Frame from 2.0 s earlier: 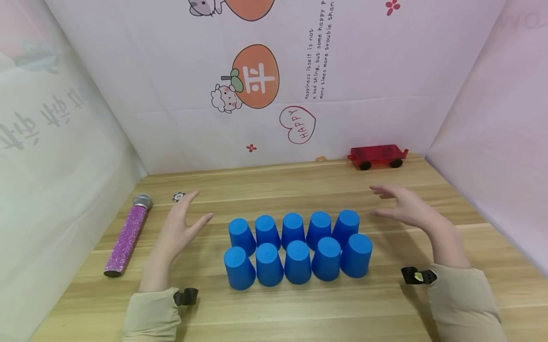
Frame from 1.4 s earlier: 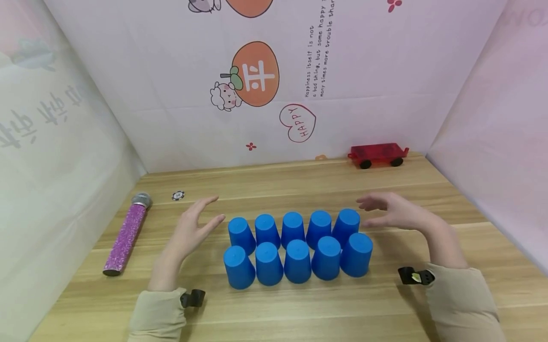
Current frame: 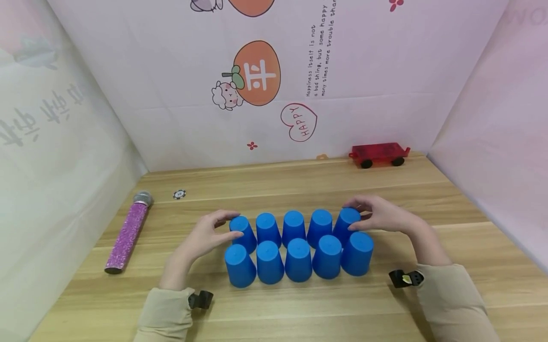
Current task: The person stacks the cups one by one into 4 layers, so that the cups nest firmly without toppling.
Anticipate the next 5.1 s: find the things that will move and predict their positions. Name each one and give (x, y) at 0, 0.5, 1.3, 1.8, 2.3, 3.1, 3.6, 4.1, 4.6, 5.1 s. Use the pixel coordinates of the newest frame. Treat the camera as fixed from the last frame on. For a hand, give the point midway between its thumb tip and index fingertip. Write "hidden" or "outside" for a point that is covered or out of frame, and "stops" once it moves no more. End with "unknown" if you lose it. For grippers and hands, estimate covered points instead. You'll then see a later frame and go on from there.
blue plastic cup: (347, 224) (347, 223) (354, 217) (347, 206) (334, 197) (308, 198) (304, 201) stops
right hand: (351, 218) (351, 219) (361, 208) (351, 194) (338, 186) (310, 188) (307, 192) (306, 194) (307, 193) (327, 194)

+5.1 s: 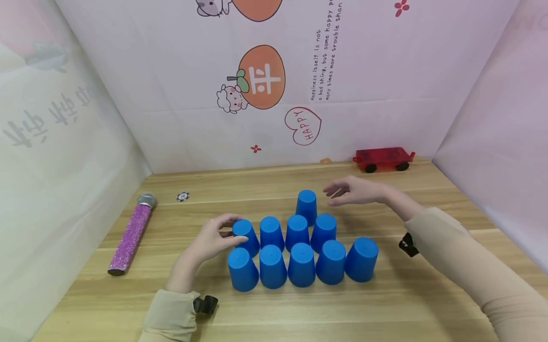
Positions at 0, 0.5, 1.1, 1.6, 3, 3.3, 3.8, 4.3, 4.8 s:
blue plastic cup: (246, 237) (245, 236) (243, 225) (258, 212) (282, 207) stops
blue plastic cup: (324, 230) (324, 230) (324, 230) (324, 230) (325, 230) (325, 231) (333, 229) (349, 218) (340, 209)
left hand: (251, 229) (251, 229) (248, 214) (266, 202) (289, 199) (285, 198) (263, 201) (240, 209) (246, 222)
right hand: (331, 198) (346, 208) (345, 221) (338, 224) (329, 227) (329, 227) (340, 223) (354, 206) (344, 197)

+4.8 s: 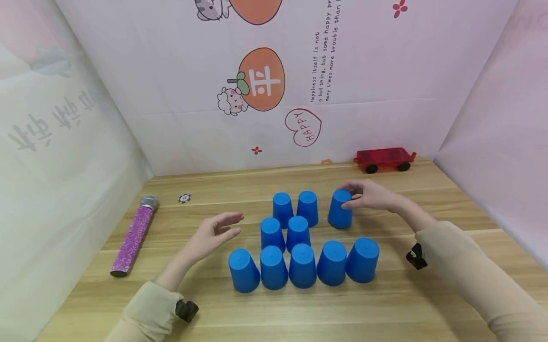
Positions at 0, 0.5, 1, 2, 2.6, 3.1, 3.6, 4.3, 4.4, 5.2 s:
blue plastic cup: (272, 233) (272, 233) (272, 232) (268, 233) (250, 226) (254, 216) (257, 214) stops
left hand: (247, 223) (260, 228) (270, 230) (272, 229) (254, 217) (257, 208) (262, 205) (264, 206) (263, 206) (254, 207)
right hand: (344, 198) (337, 199) (334, 198) (338, 199) (364, 210) (382, 226) (383, 242) (371, 249) stops

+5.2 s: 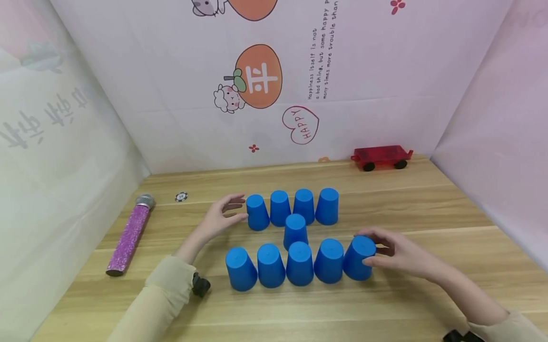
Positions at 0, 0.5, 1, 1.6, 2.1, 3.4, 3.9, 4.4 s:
blue plastic cup: (360, 257) (363, 256) (370, 244) (362, 201) (331, 182) (318, 180) stops
blue plastic cup: (241, 269) (241, 269) (241, 269) (241, 269) (241, 269) (241, 269) (238, 267) (234, 237)
left hand: (251, 205) (239, 217) (229, 227) (232, 243) (245, 252) (245, 257) (241, 254) (235, 227)
right hand: (365, 248) (370, 244) (376, 231) (372, 187) (338, 167) (322, 167) (331, 170) (349, 196)

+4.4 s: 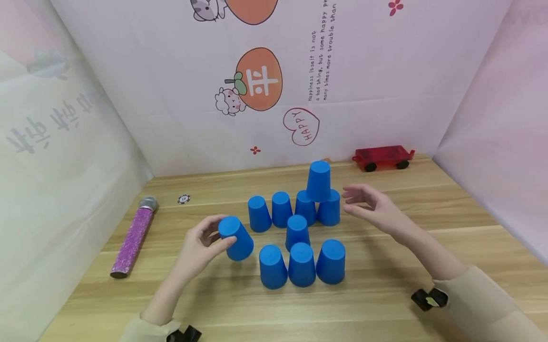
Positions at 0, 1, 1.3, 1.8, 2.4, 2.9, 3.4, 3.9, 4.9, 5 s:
blue plastic cup: (235, 238) (250, 196) (256, 191) (261, 187) stops
blue plastic cup: (331, 261) (330, 262) (330, 262) (331, 262) (331, 262) (331, 263) (338, 264) (361, 241) (325, 157) (317, 156)
left hand: (237, 228) (253, 184) (260, 179) (266, 174) (269, 174) (268, 178) (257, 186) (243, 201) (258, 242) (264, 245)
right hand: (349, 196) (334, 252) (334, 252) (334, 252) (334, 252) (335, 253) (344, 251) (367, 232) (331, 146) (323, 144)

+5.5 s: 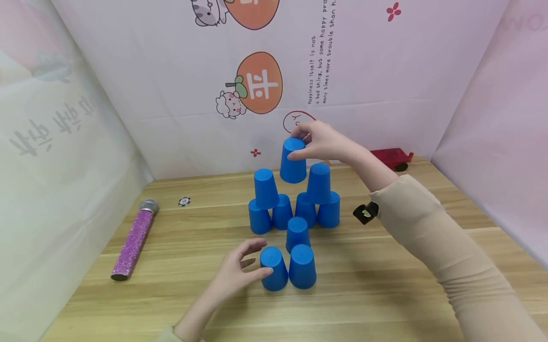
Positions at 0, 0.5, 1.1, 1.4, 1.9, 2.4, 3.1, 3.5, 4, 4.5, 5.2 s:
blue plastic cup: (294, 161) (293, 178) (292, 186) stops
blue plastic cup: (274, 268) (273, 268) (274, 269) (274, 268) (274, 268) (263, 265) (242, 232) (240, 201) (254, 170) (270, 158) (277, 156)
left hand: (275, 253) (280, 256) (279, 256) (279, 256) (279, 257) (267, 250) (245, 218) (243, 188) (259, 155) (275, 142) (282, 141)
right hand: (295, 149) (292, 167) (292, 174) (292, 174) (292, 170) (310, 155) (343, 203) (336, 239) (315, 255) (307, 255) (305, 257)

